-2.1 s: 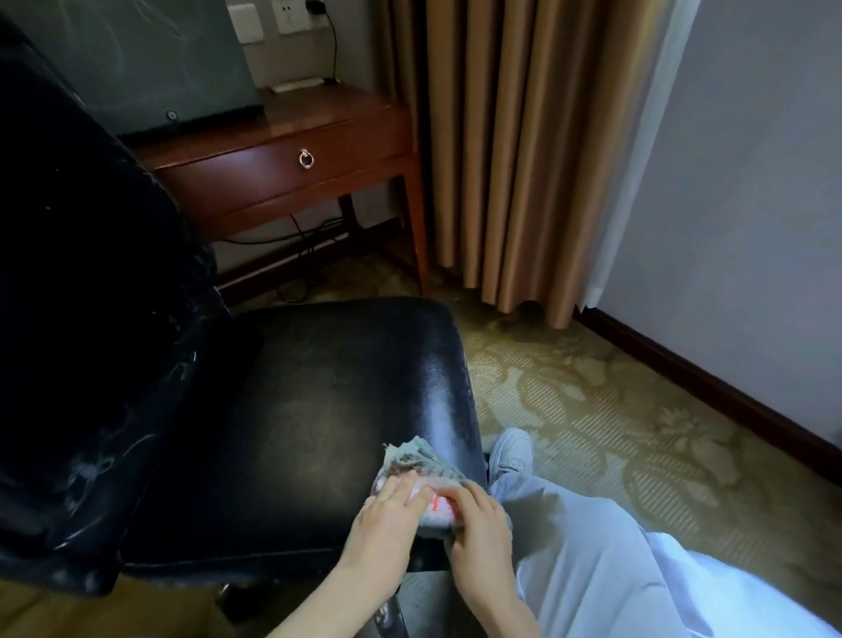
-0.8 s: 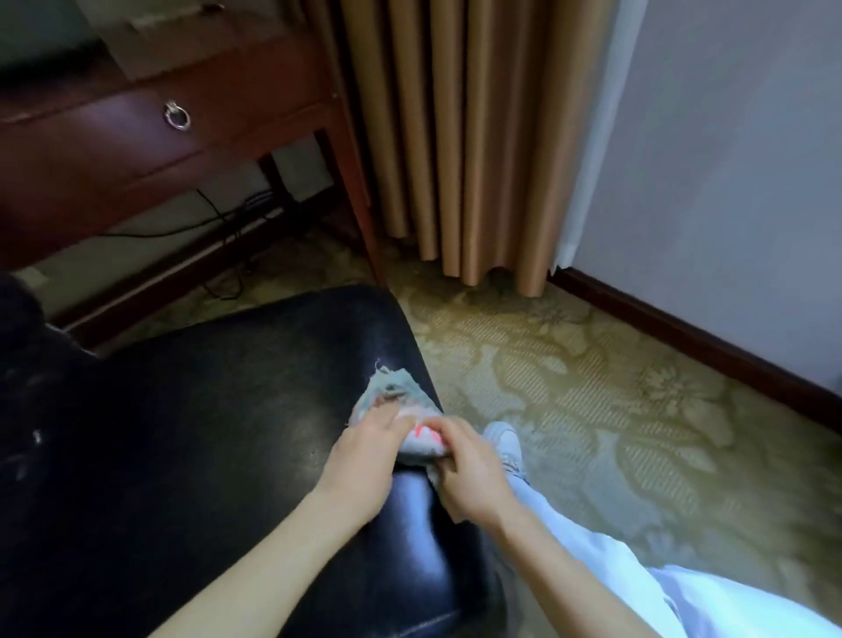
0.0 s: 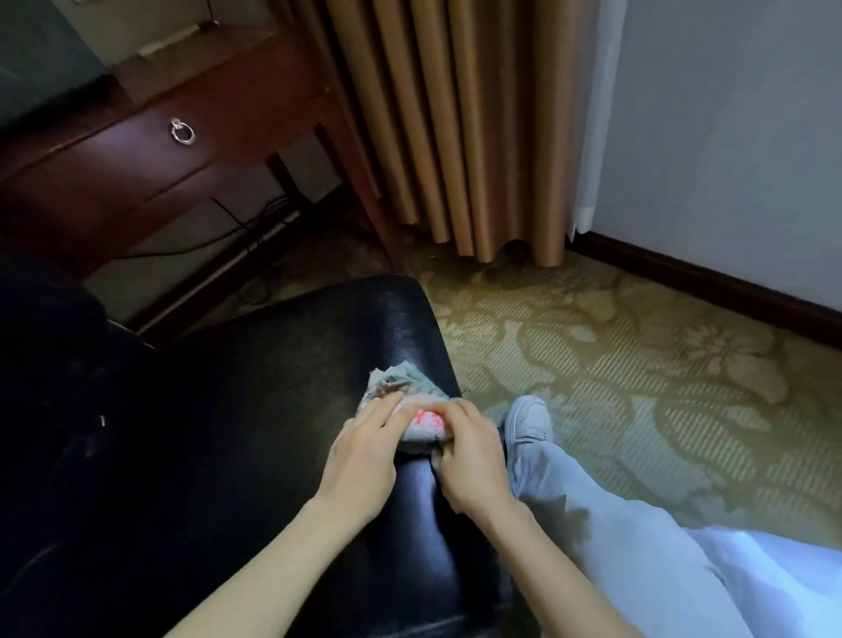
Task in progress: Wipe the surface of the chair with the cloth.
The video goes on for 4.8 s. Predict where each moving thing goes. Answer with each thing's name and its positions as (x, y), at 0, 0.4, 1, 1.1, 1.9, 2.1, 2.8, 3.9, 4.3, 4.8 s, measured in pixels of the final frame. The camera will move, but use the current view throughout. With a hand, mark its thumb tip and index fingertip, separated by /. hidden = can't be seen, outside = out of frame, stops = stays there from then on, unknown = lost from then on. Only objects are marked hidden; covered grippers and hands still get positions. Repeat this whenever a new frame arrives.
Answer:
grey-green cloth with red markings: (412, 405) (398, 279) (422, 380) (432, 425) (461, 480) (455, 396) (403, 309) (264, 619) outside outside
left hand: (380, 447)/(418, 404) (373, 279)/(396, 260) (403, 404)/(437, 375) (406, 452)/(447, 420) (436, 511)/(468, 484) (439, 402)/(459, 385) (375, 312)/(404, 293) outside/(223, 619) outside outside
right hand: (445, 449)/(423, 409) (412, 292)/(400, 271) (445, 421)/(436, 397) (463, 473)/(450, 440) (481, 529)/(469, 482) (471, 429)/(460, 394) (416, 320)/(403, 303) outside outside outside

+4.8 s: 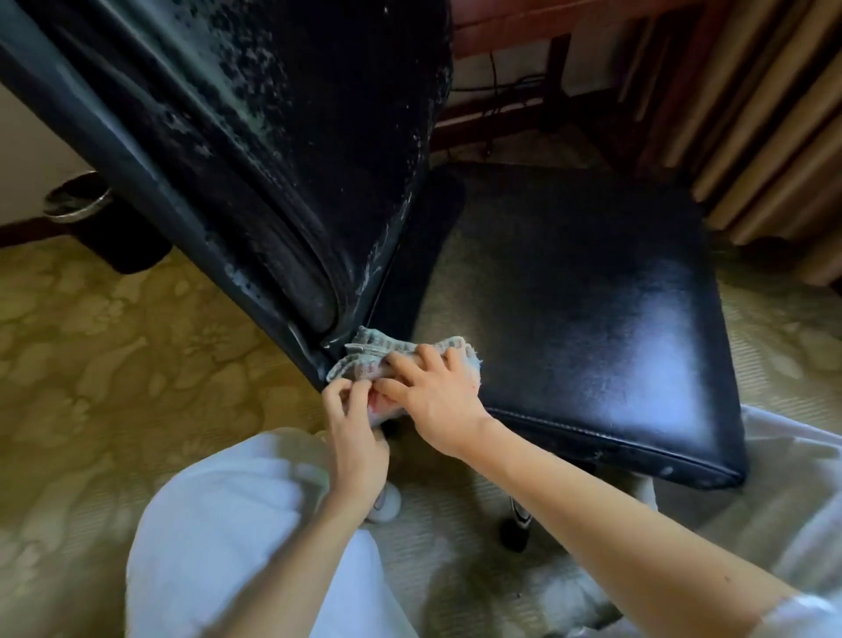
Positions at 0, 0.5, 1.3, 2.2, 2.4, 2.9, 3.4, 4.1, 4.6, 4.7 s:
grey-green cloth with red markings: (388, 368) (490, 400) (437, 390) (347, 346) (355, 355) (447, 408) (384, 360) (397, 377) (567, 496) (552, 488)
left hand: (369, 437)/(372, 390) (496, 468)/(491, 427) (429, 454)/(424, 411) (360, 385)/(339, 351) (370, 393)/(352, 358) (462, 457)/(448, 422) (397, 398)/(388, 368) (425, 422)/(400, 388) (611, 530)/(591, 504) (576, 524)/(565, 494)
right hand: (404, 406)/(375, 375) (544, 446)/(505, 421) (473, 436)/(443, 406) (375, 359)/(346, 337) (385, 358)/(357, 349) (514, 425)/(466, 412) (421, 371)/(393, 352) (433, 371)/(399, 369) (640, 531)/(589, 519) (601, 504)/(567, 499)

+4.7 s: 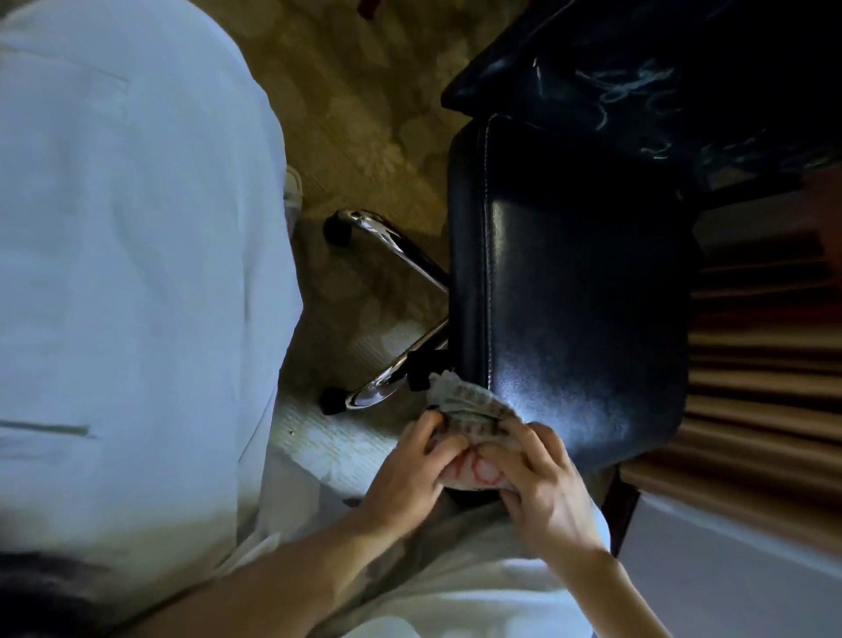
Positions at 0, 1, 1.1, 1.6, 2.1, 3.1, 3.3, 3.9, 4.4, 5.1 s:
grey-green cloth with red markings: (471, 433) (469, 331) (470, 388) (494, 454) (486, 186) (481, 289) (513, 292) (589, 280) (607, 353) (724, 222)
left hand: (449, 464)/(470, 444) (429, 384)/(456, 336) (427, 438)/(455, 393) (452, 492)/(480, 464) (430, 201)/(471, 176) (414, 325)/(457, 305) (459, 295)/(509, 296) (551, 238)/(579, 267) (573, 340)/(592, 346) (757, 205)/(753, 225)
right hand: (502, 479)/(482, 452) (503, 367)/(480, 337) (501, 430)/(478, 396) (518, 495)/(500, 471) (507, 236)/(503, 186) (471, 341)/(487, 295) (489, 352)/(516, 312) (550, 313)/(574, 301) (597, 384)/(614, 358) (699, 237)/(735, 229)

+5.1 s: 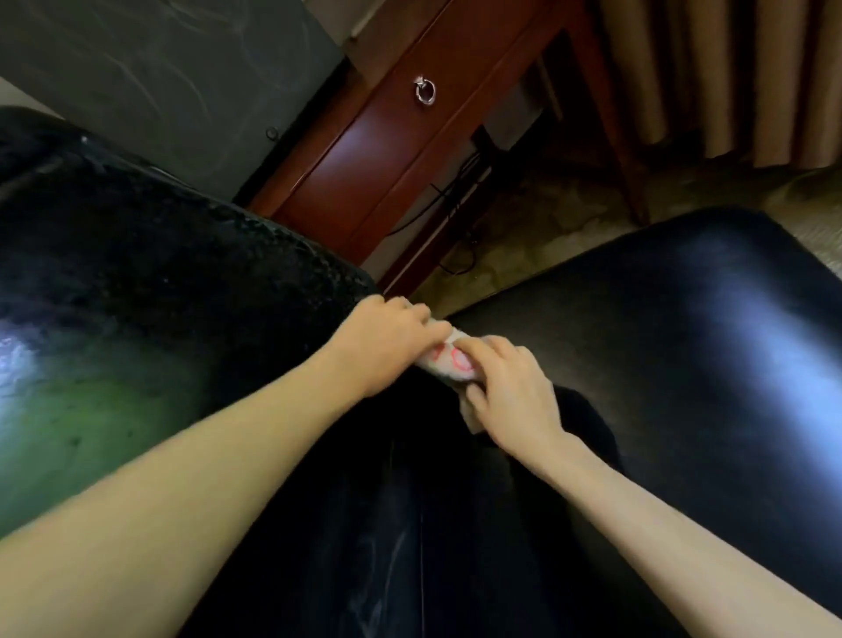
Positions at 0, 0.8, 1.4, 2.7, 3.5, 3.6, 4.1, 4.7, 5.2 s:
grey-green cloth with red markings: (450, 359) (398, 395) (386, 602) (379, 582) (389, 308) (401, 279) (393, 400) outside (253, 418)
left hand: (426, 339)/(450, 321) (395, 420)/(400, 403) outside/(387, 602) outside/(386, 602) (385, 329)/(396, 297) (395, 305)/(405, 279) (395, 435)/(393, 417) outside (217, 456)/(243, 427)
right hand: (471, 379)/(458, 335) (405, 462)/(381, 430) outside/(368, 633) outside/(369, 629) (406, 369)/(390, 328) (418, 336)/(401, 298) (408, 481)/(390, 456) outside (307, 472)/(266, 414)

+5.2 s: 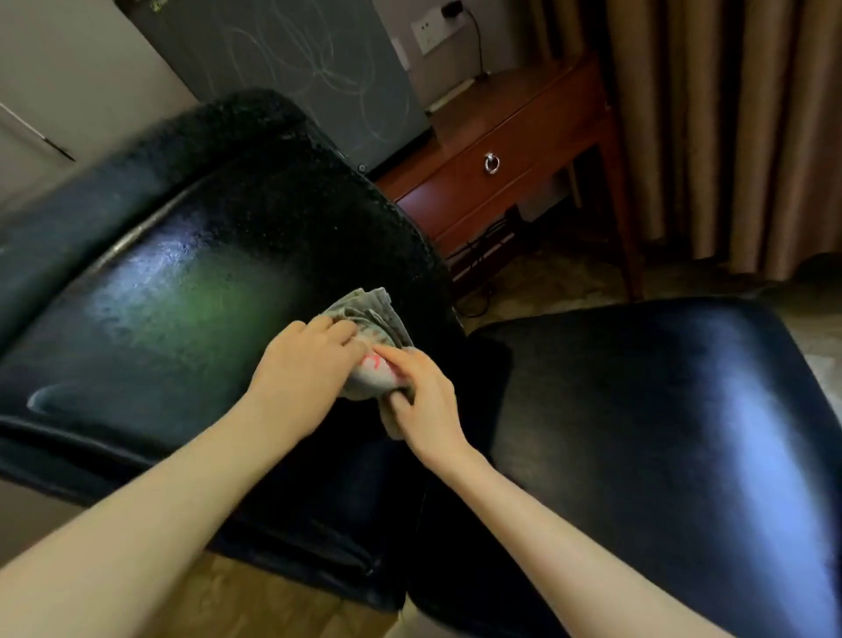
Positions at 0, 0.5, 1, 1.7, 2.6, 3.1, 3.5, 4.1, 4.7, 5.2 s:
grey-green cloth with red markings: (370, 349) (420, 243) (358, 304) (140, 443) (355, 177) (200, 261) (54, 365) (246, 190) (260, 122) outside
left hand: (346, 367)/(360, 354) (413, 248)/(421, 221) (338, 282)/(362, 274) (50, 534)/(114, 469) (335, 169)/(346, 136) (145, 252)/(201, 228) outside/(36, 351) (224, 188)/(237, 155) (238, 126)/(255, 93) outside
right hand: (396, 396)/(377, 349) (436, 271)/(427, 229) (370, 339)/(352, 297) (201, 483)/(119, 427) (376, 194)/(352, 159) (239, 301)/(191, 258) (121, 419)/(24, 365) (288, 227)/(245, 188) (285, 140)/(250, 103) (16, 270)/outside

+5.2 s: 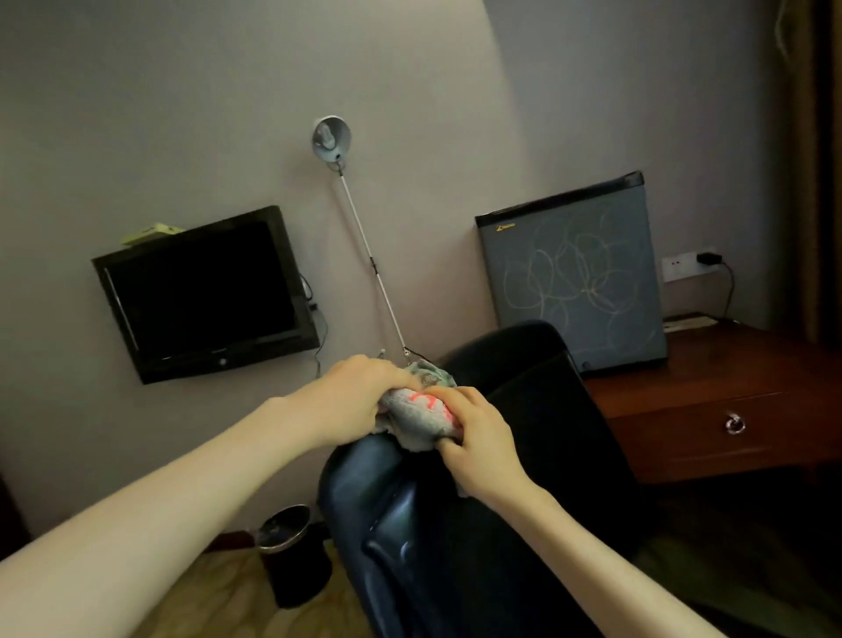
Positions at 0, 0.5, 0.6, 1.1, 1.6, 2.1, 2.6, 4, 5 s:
grey-green cloth with red markings: (418, 409) (351, 501) (360, 488) (487, 377) (572, 331) (524, 357) (386, 478) outside (461, 632)
left hand: (394, 426)/(423, 393) (314, 524)/(354, 474) (319, 514)/(363, 466) (468, 379)/(483, 352) (551, 327)/(562, 316) (506, 364)/(523, 346) (349, 488)/(388, 458) outside outside/(438, 624)
right hand: (443, 440)/(419, 392) (376, 529)/(344, 480) (389, 511)/(356, 466) (502, 394)/(480, 362) (579, 339)/(566, 315) (538, 379)/(521, 349) (413, 503)/(386, 463) outside outside/(464, 633)

